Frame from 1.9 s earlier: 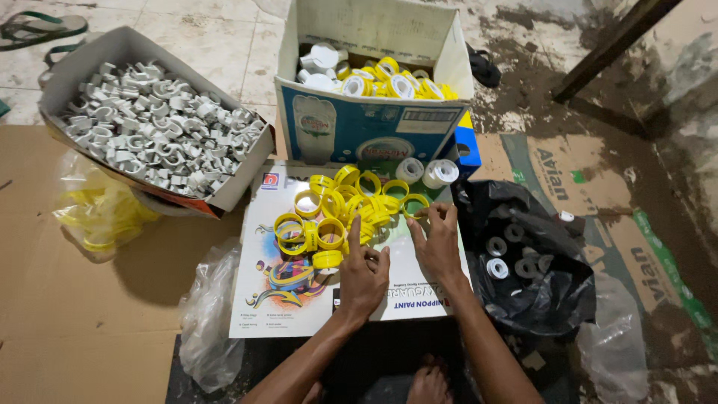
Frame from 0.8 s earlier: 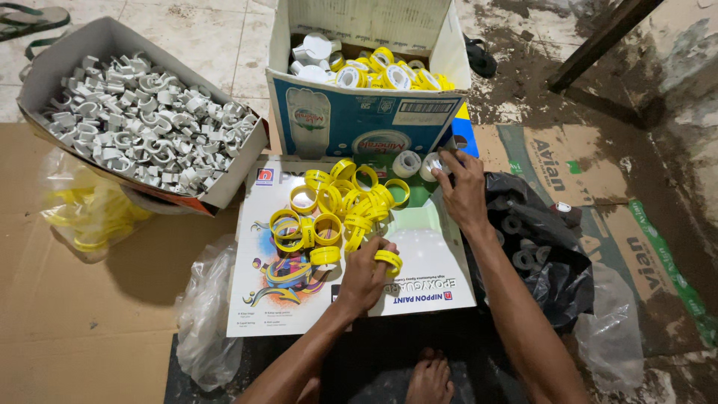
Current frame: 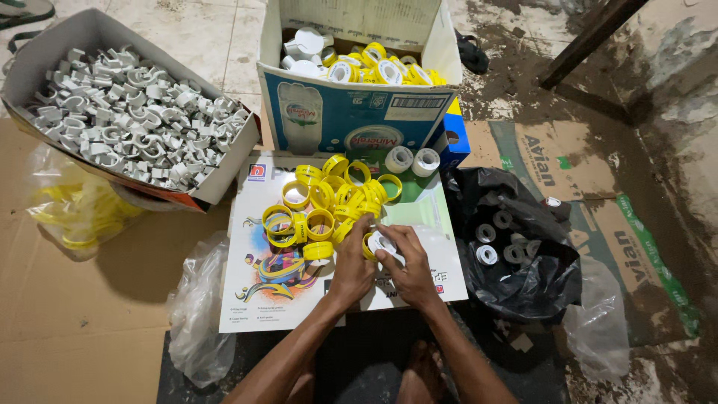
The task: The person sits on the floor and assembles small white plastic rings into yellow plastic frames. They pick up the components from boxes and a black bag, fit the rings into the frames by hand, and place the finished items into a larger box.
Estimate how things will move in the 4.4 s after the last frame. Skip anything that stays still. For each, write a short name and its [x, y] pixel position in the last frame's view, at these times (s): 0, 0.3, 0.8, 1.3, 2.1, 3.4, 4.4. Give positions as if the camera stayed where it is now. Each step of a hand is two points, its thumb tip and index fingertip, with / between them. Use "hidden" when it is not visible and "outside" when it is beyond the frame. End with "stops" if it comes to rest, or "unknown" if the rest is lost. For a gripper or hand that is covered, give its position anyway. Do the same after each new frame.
white tape spool: [381, 244] [385, 240] [383, 243] [381, 244] [389, 75] stops
yellow plastic ring frame: [371, 246] [376, 244] [378, 239] [380, 237] [388, 77] stops
white tape spool: [427, 159] [427, 159] [427, 159] [427, 159] [427, 159] [409, 225] [378, 248]
yellow plastic ring frame: hidden hidden hidden hidden [350, 227] [373, 239] [369, 249]
left hand: [372, 249]/[372, 214] [370, 243]/[370, 210] [386, 247]/[382, 218] [381, 245]/[384, 226] [365, 239]/[340, 217] [367, 239]/[362, 212] [375, 255]/[357, 214]
right hand: [378, 249]/[379, 222] [382, 245]/[383, 218] [388, 241]/[388, 226] [390, 239]/[386, 224] [403, 68]/[411, 65] [407, 232]/[413, 207] [372, 266]/[379, 228]

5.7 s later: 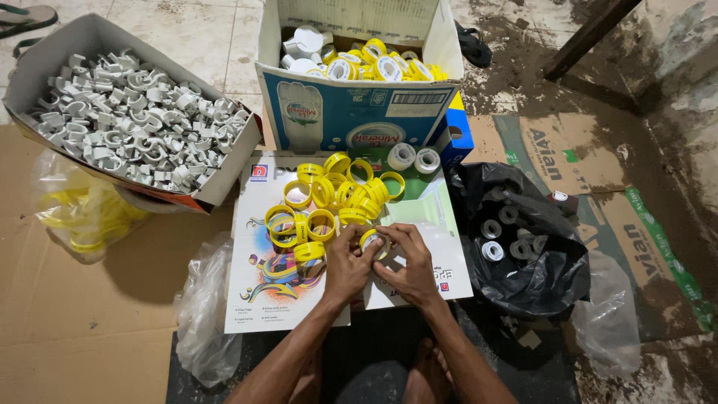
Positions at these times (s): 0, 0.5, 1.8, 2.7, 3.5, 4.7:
white tape spool: [376, 244] [393, 226] hidden hidden hidden hidden
yellow plastic ring frame: [372, 242] [387, 226] hidden hidden hidden hidden
white tape spool: [427, 159] [427, 159] [426, 161] [384, 236] [380, 243] [380, 245]
yellow plastic ring frame: hidden [352, 216] [377, 236] [380, 236] [377, 239] [377, 241]
left hand: [382, 239]/[377, 232] [369, 229]/[352, 223] [374, 236]/[372, 215] [382, 238]/[376, 220] [387, 242]/[380, 229] [389, 243]/[385, 227]
right hand: [376, 258]/[378, 224] [380, 238]/[397, 209] [418, 176]/[434, 162] [378, 252]/[389, 217] [378, 256]/[382, 224] [379, 261]/[383, 224]

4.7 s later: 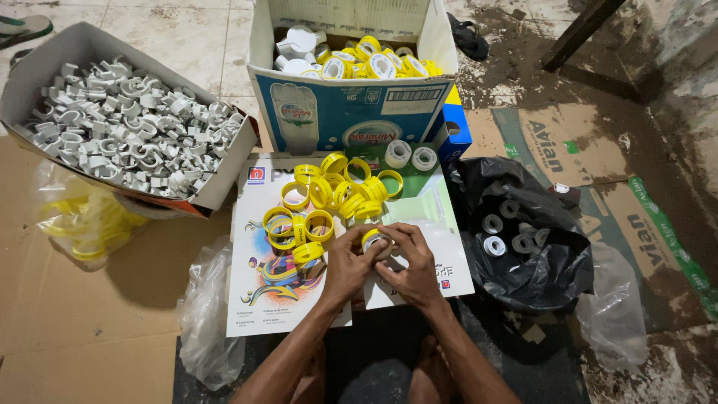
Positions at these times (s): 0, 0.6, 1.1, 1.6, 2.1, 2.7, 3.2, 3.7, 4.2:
white tape spool: [378, 244] [377, 93] [378, 65] hidden hidden hidden hidden hidden hidden
yellow plastic ring frame: [375, 240] [370, 93] [375, 66] hidden hidden hidden hidden hidden hidden
white tape spool: [424, 158] [424, 158] [424, 158] [423, 159] [418, 197] [378, 223] [381, 229] [382, 234] [376, 227]
left hand: [387, 241]/[383, 225] [367, 231]/[368, 229] [365, 235]/[340, 202] [372, 228]/[345, 198] [377, 229]/[365, 228] [374, 228]/[352, 213] [375, 236]/[368, 217] [377, 238]/[374, 224] [372, 231]/[366, 219]
right hand: [378, 260]/[380, 223] [364, 106]/[384, 72] [360, 70]/[366, 42] [415, 175]/[424, 154] [412, 200]/[426, 182] [374, 237]/[381, 205] [386, 230]/[386, 209] [388, 229]/[386, 212] [379, 243]/[384, 206]

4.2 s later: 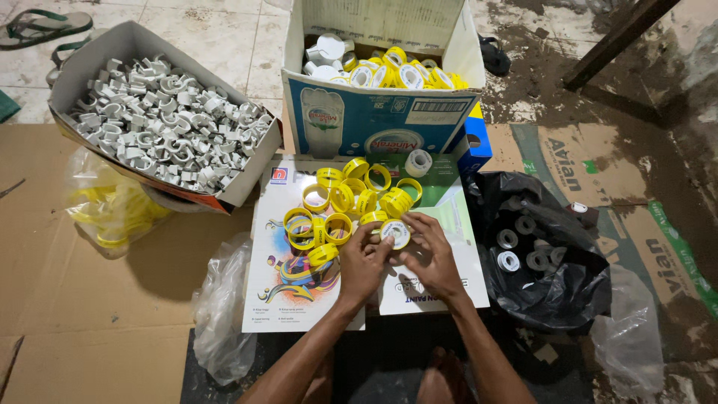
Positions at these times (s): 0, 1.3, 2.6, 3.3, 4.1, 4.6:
white tape spool: [418, 162] hidden [429, 204] [401, 230] [386, 237] [387, 239]
yellow plastic ring frame: hidden [371, 234] [385, 227] [377, 232] [380, 236] [383, 235]
left hand: [390, 237]/[384, 226] [378, 231]/[375, 241] [389, 231]/[379, 210] [361, 226]/[369, 212] [367, 234]/[380, 217] [392, 239]/[387, 218]
right hand: [398, 251]/[404, 214] [372, 96]/[382, 85] [419, 213]/[429, 210] [392, 243]/[409, 215] [382, 253]/[393, 222] [386, 250]/[391, 222]

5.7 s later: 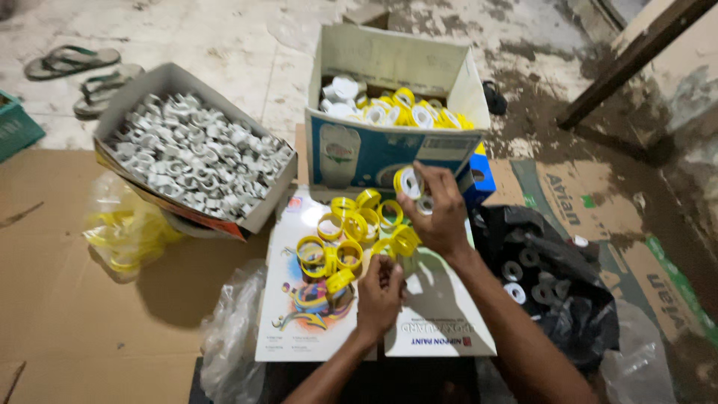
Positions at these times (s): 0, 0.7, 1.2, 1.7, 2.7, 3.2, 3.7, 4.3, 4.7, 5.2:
yellow plastic ring frame: [404, 182] [395, 101] hidden hidden hidden hidden hidden hidden hidden hidden
white tape spool: [426, 204] [426, 204] [428, 205] [438, 214] [413, 269] [412, 274] [413, 275] [416, 271] [432, 234] [398, 98]
yellow plastic ring frame: hidden [390, 260] [392, 262] [398, 258] [412, 263] [411, 267] [412, 271] [414, 269] [427, 234] [396, 99]
left hand: [398, 267]/[395, 275] [403, 271]/[394, 259] [404, 270]/[404, 269] [408, 268]/[399, 268] [409, 271]/[402, 251] [408, 274]/[408, 260] stops
right hand: [403, 195]/[415, 164] [376, 103]/[384, 82] [439, 219]/[425, 201] [435, 226]/[442, 203] [405, 281]/[421, 241] [420, 267]/[418, 253] [420, 267]/[417, 255] [404, 280]/[421, 252] [414, 247]/[438, 220] [388, 115]/[397, 82]

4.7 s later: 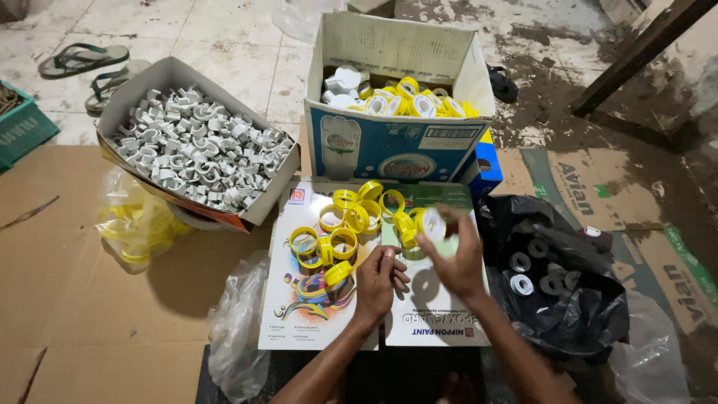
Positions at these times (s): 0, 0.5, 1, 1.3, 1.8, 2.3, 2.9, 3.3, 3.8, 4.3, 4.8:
white tape spool: [433, 224] [398, 85] hidden hidden hidden hidden hidden hidden hidden hidden hidden
yellow plastic ring frame: [427, 224] [396, 87] hidden hidden hidden hidden hidden hidden hidden hidden hidden
black plastic bag: [552, 278] [552, 278] [552, 278] [552, 278] [552, 278] [563, 264] [611, 263] [600, 230] [563, 226] [543, 233] [545, 228]
left hand: [390, 250]/[402, 253] [398, 253]/[406, 255] [401, 254]/[407, 254] [414, 263]/[399, 233] [415, 249]/[405, 229] [412, 251]/[399, 235] [547, 275]/[545, 259] [500, 240]/[488, 230] [497, 241]/[489, 229] [502, 217]/[502, 214] [495, 216]/[495, 213]
right hand: [414, 237]/[439, 210] [388, 103]/[397, 69] [372, 100]/[388, 64] [402, 174]/[406, 167] [455, 233]/[452, 219] [542, 273]/[540, 267] [577, 256]/[595, 213] [571, 237]/[585, 212] [531, 234]/[537, 240] [499, 241]/[507, 242] [508, 228]/[507, 226]

